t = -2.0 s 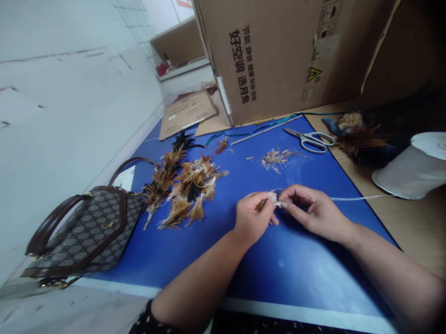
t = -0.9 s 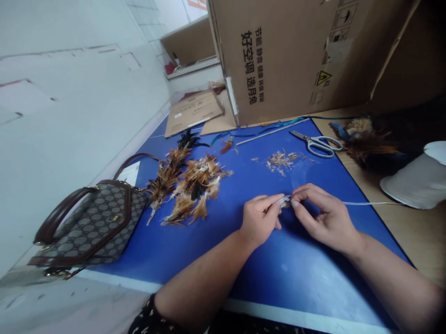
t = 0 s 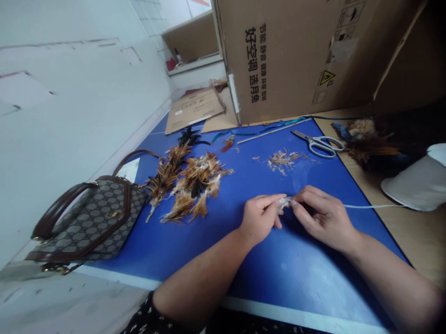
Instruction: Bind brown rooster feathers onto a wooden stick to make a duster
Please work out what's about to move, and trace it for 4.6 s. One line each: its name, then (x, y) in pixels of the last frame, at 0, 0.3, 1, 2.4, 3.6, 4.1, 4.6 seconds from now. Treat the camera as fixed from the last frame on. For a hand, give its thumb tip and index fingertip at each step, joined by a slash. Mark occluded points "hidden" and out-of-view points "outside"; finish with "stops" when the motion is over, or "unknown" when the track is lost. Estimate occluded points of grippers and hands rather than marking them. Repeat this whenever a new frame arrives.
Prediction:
small tan feather bunch: (282, 206) (275, 203) (268, 209) (284, 208) (270, 196) (270, 200) (278, 220)
silver scissors: (318, 144) (318, 144) (318, 144) (318, 144) (313, 146) (343, 211) (335, 246)
thin white ribbon strand: (291, 199) (287, 200) (289, 186) (295, 184) (295, 193) (293, 190) (307, 200)
left hand: (282, 201)/(286, 197) (275, 193)/(278, 197) (272, 189)/(273, 199) (271, 191)/(282, 190) (277, 194)/(280, 195) (270, 195)/(272, 202) (283, 216)/(281, 220)
right hand: (295, 206)/(294, 210) (293, 211)/(289, 213) (295, 206)/(291, 215) (303, 194)/(309, 204) (320, 152)/(325, 152) (338, 228)/(348, 225) (326, 261)/(328, 260)

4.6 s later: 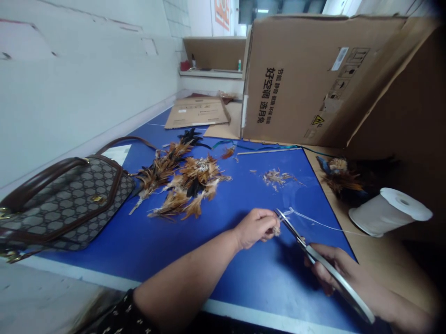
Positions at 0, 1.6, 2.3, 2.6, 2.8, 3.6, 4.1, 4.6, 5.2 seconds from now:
silver scissors: (315, 255) (304, 266) stops
thin white ribbon strand: (296, 214) (291, 211) (274, 201) (286, 204) (301, 196) (340, 203) (345, 169) (344, 172) (288, 204)
left hand: (277, 225)/(275, 228) (232, 181)/(222, 166) (273, 205)/(285, 202) (286, 218)/(286, 226) (282, 214)/(286, 223) (280, 216)/(283, 222) (247, 187)/(242, 197) (234, 185)/(229, 192) (239, 183)/(239, 190)
right hand: (308, 266)/(308, 268) (306, 243)/(296, 238) (282, 198)/(279, 200) (308, 192)/(306, 191) (327, 203)/(320, 197) (418, 178)/(418, 177) outside outside (379, 215)/(366, 190)

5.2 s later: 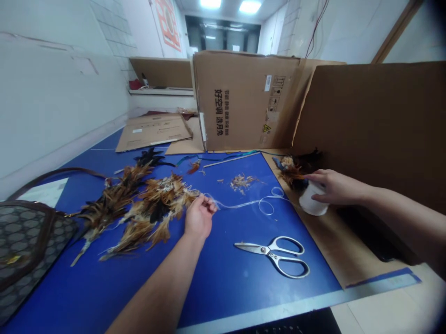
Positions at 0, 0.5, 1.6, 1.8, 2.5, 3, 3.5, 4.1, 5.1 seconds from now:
thin white ribbon strand: (251, 203) (250, 211) (256, 205) (255, 206) (252, 210) (251, 213) (248, 200) (252, 209) (251, 212)
left hand: (205, 194)/(206, 201) (246, 216)/(246, 226) (242, 211)/(247, 215) (250, 219)/(254, 220) (247, 216)/(246, 224) (246, 215)/(249, 220) (227, 198)/(229, 203) (248, 223)/(253, 223) (246, 214)/(244, 207)
right hand: (315, 194)/(304, 177) (260, 225)/(247, 202) (253, 222)/(253, 227) (254, 216)/(254, 221) (254, 220)/(249, 220) (259, 209)/(255, 211) (262, 206)/(256, 205) (258, 225)/(263, 230) (259, 215)/(255, 216)

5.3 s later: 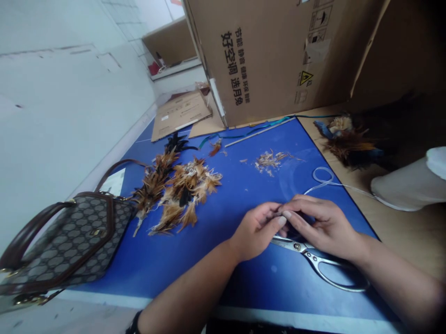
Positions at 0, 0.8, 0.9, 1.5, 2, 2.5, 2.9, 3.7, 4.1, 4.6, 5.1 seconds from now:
thin white ribbon strand: (282, 211) (274, 209) (278, 208) (287, 218) (274, 202) (273, 200) (278, 199) (276, 208) (276, 213) (275, 205) (275, 211)
left hand: (282, 216)/(284, 209) (265, 201)/(270, 202) (270, 208)/(276, 208) (293, 237)/(292, 237) (269, 209)/(273, 211) (268, 203)/(273, 202) (276, 210)/(277, 210) (276, 207)/(275, 210) (277, 210)/(273, 206) (267, 202)/(269, 206) (270, 204)/(271, 210)
right hand: (290, 217)/(283, 217) (285, 224)/(274, 220) (286, 229)/(274, 225) (291, 211)/(287, 209) (281, 210)/(278, 210) (278, 220)/(271, 218) (282, 209)/(283, 223) (281, 209)/(274, 205) (280, 214)/(275, 213) (283, 208)/(279, 208) (282, 208)/(279, 211)

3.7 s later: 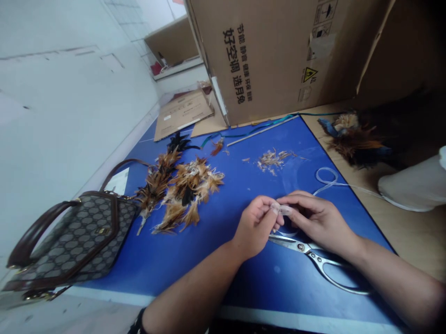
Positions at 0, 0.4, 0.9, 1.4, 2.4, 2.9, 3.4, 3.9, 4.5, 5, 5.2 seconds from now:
thin white ribbon strand: (279, 208) (279, 213) (279, 204) (279, 211) (276, 206) (267, 200) (274, 201) (274, 202) (279, 210) (277, 209) (275, 203)
left hand: (279, 207)/(278, 209) (280, 210)/(277, 205) (270, 201)/(272, 206) (274, 204)/(274, 209) (261, 203)/(254, 194) (239, 193)/(231, 185) (260, 204)/(260, 190) (259, 198)/(261, 203) (272, 210)/(275, 214) (267, 203)/(271, 206) (257, 200)/(252, 184)
right hand: (285, 208)/(277, 204) (284, 214)/(278, 212) (287, 208)/(283, 207) (286, 208)/(282, 211) (290, 203)/(289, 209) (288, 203)/(290, 209) (294, 198)/(296, 202) (292, 205)/(289, 188) (287, 216)/(287, 218) (287, 219)/(283, 218) (289, 208)/(286, 209)

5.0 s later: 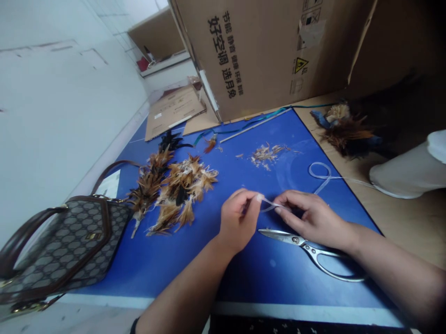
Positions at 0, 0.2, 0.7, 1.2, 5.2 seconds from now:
thin white ribbon strand: (270, 204) (268, 198) (269, 197) (275, 201) (275, 213)
thin wooden stick: (255, 126) (255, 126) (255, 126) (255, 126) (287, 166)
left hand: (260, 199)/(264, 201) (250, 196)/(244, 179) (271, 199)/(276, 207) (273, 205)/(281, 211) (176, 171)/(179, 174)
right hand: (280, 213)/(276, 212) (283, 202)/(280, 203) (283, 214)/(270, 210) (279, 201)/(280, 213) (304, 183)/(302, 175)

